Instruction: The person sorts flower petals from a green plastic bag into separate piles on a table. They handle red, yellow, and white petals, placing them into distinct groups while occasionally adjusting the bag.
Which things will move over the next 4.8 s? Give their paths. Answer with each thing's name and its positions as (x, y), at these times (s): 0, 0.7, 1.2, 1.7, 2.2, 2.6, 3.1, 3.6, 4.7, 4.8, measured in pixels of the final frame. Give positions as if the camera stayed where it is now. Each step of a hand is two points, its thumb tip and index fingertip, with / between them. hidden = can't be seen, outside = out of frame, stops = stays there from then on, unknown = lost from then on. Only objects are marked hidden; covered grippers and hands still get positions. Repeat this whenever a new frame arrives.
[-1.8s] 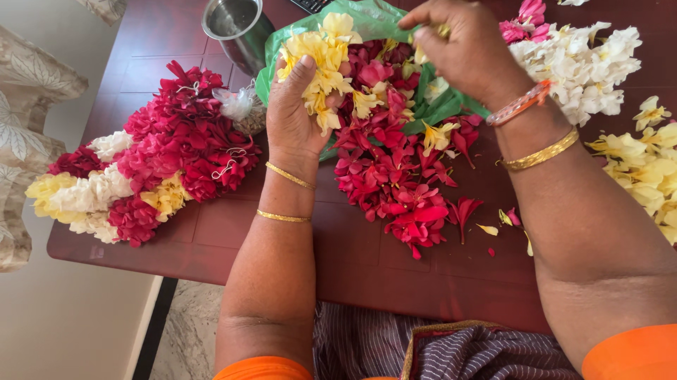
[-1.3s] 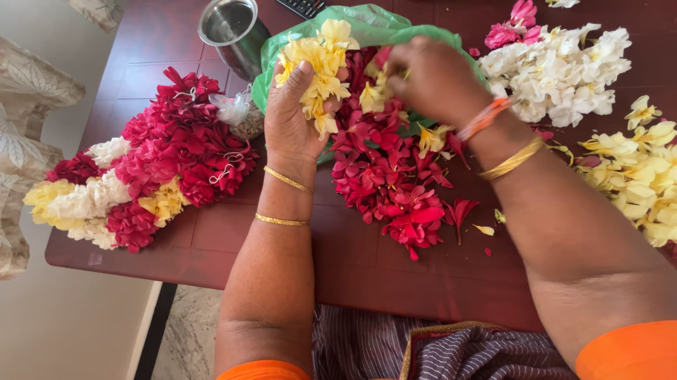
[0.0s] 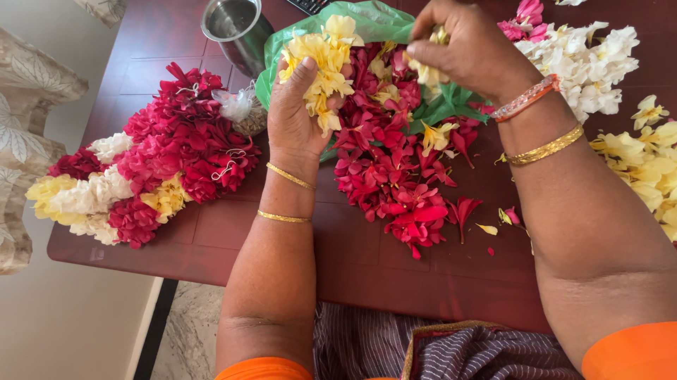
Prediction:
large bunch of yellow flowers: (320, 68) (330, 66) (330, 69) (366, 69) (423, 79) (450, 94) outside outside hidden hidden
left hand: (307, 58)/(312, 40) (317, 61)/(320, 40) (317, 62)/(318, 41) (358, 70)/(356, 51) (414, 80)/(417, 57) (432, 99)/(445, 62) (401, 90)/(421, 66) (376, 75)/(399, 59) (382, 97)/(386, 86) (394, 120)/(396, 95)
right hand: (410, 53)/(414, 44) (386, 110)/(392, 89) (391, 67)/(400, 53) (398, 53)/(394, 39) (401, 137)/(426, 63) (437, 114)/(450, 77) outside outside (608, 134)/(604, 113) (543, 139)/(530, 125)

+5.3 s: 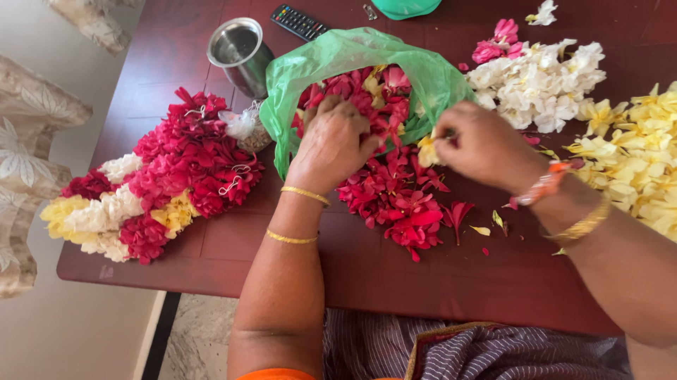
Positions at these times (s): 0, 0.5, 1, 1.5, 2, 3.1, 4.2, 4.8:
green plastic bag: (362, 92) (362, 92) (353, 89) (347, 86) (349, 85) (347, 91) (358, 85) (351, 87)
single yellow flower: (428, 151) (646, 105) hidden hidden hidden hidden hidden hidden
bunch of pink flowers: hidden hidden hidden hidden hidden hidden (358, 85) (371, 77)
left hand: (375, 142)/(362, 135) (379, 143)/(381, 126) (325, 122)/(332, 107) (309, 110)/(304, 80) (325, 113)/(302, 86) (312, 90)/(289, 79) (343, 126)/(338, 100) (341, 129)/(340, 93)
right hand: (435, 144)/(441, 137) (647, 111)/(645, 104) (424, 128)/(405, 125) (370, 107)/(365, 55) (368, 101)/(360, 71) (360, 103)/(349, 90) (407, 70)/(398, 62) (385, 82)/(383, 73)

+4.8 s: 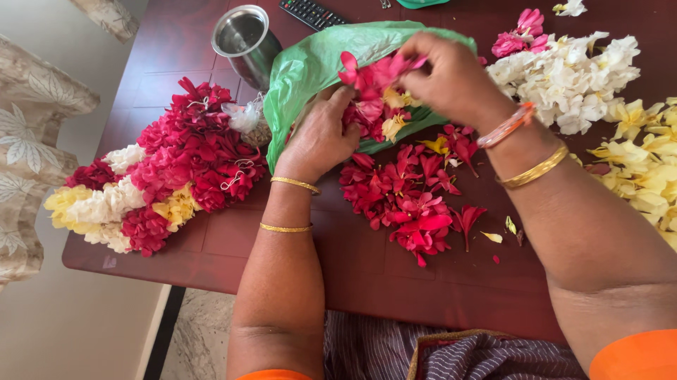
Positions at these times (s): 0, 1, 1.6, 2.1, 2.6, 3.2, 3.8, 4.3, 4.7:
bunch of pink flowers: (386, 72) (381, 88) (400, 86) (409, 41) (456, 31) (508, 20) stops
handful of red flowers: hidden hidden hidden hidden hidden (350, 115) (384, 155) (425, 208) (425, 208)
left hand: (353, 125)/(354, 88) (347, 103)/(346, 99) (333, 77)/(340, 72) (352, 93)/(352, 78) (320, 89)/(329, 76) (341, 129)/(342, 96) (373, 154)/(386, 130) (325, 93)/(335, 75) (351, 120)/(357, 75)
right hand: (401, 77)/(399, 69) (404, 97)/(402, 80) (398, 87)/(386, 74) (406, 56)/(403, 47) unknown

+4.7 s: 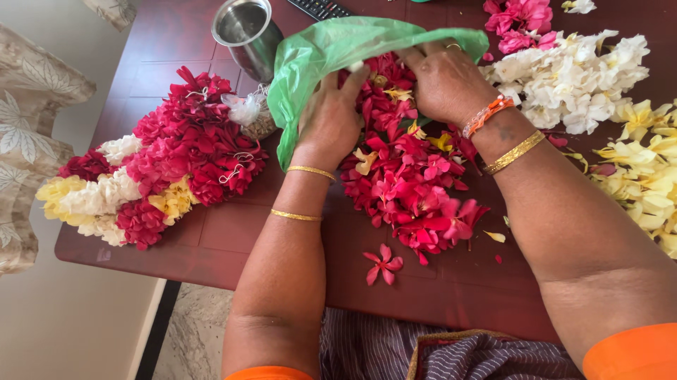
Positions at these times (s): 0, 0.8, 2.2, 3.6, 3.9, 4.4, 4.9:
small bunch of yellow flowers: hidden (407, 101) (433, 54) (404, 83) (400, 76) (425, 58) (435, 100)
left hand: (354, 116)/(362, 70) (362, 165)/(352, 157) (385, 111)/(378, 94) (319, 64)/(339, 70) (341, 70)/(362, 67) (374, 85)/(378, 56) (369, 122)/(376, 108)
right hand: (429, 81)/(401, 44) (405, 80)/(396, 61) (417, 72)/(413, 62) (402, 86)/(413, 80) (401, 83)/(404, 74) (406, 81)/(418, 63) (436, 109)/(441, 92)

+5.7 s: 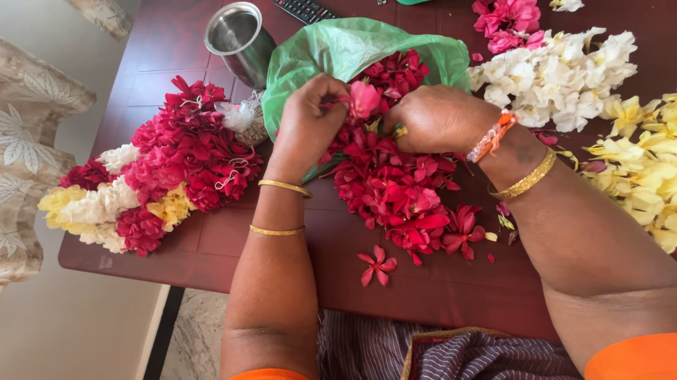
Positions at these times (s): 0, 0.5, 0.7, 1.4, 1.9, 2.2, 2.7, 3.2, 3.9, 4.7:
green plastic bag: (363, 78) (363, 78) (363, 78) (363, 78) (359, 78) (357, 80) (360, 86) (352, 85) stops
small bunch of yellow flowers: (400, 131) (399, 129) (414, 110) (374, 149) (419, 75) (411, 68) (418, 78) (377, 131) (429, 118) (654, 115)
single pink flower: (363, 99) (348, 94) (352, 97) (382, 71) (481, 118) stops
left hand: (345, 107)/(346, 100) (328, 96)/(331, 90) (329, 88)/(329, 85) (385, 74)/(384, 35) (345, 110)/(342, 104) (354, 112)/(348, 98) (339, 104)/(336, 96) (342, 115)/(346, 104) (340, 125)/(367, 115) (330, 95)/(334, 95)
right hand: (405, 143)/(392, 129) (407, 138)/(404, 126) (415, 128)/(414, 118) (383, 158)/(382, 143) (415, 84)/(417, 77) (406, 90)/(414, 73) (408, 87)/(394, 74) (377, 138)/(373, 127) (426, 127)/(415, 103) (586, 174)/(595, 132)

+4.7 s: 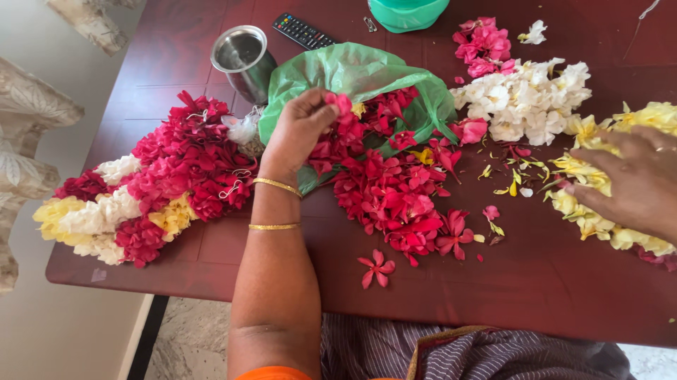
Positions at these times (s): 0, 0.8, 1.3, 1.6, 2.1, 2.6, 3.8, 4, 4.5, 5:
small bunch of pink petals: (338, 104) (358, 109) (371, 112) (346, 97) (328, 105) hidden hidden hidden hidden hidden
left hand: (335, 107)/(339, 107) (327, 107)/(325, 107) (361, 130)/(367, 96) (350, 109)/(343, 96) (319, 86)/(329, 85) (360, 133)/(362, 125) (340, 125)/(353, 113) (354, 130)/(357, 129) (344, 132)/(348, 129) (350, 128)/(354, 99)
right hand: (568, 184)/(574, 146) (352, 141)/(350, 127) (383, 106)/(380, 107) (393, 95)/(381, 93) (393, 125)/(393, 108) (404, 102)/(400, 94) (387, 103)/(395, 102) (386, 119)/(378, 107) (400, 110)/(399, 108) (389, 112)/(388, 117)

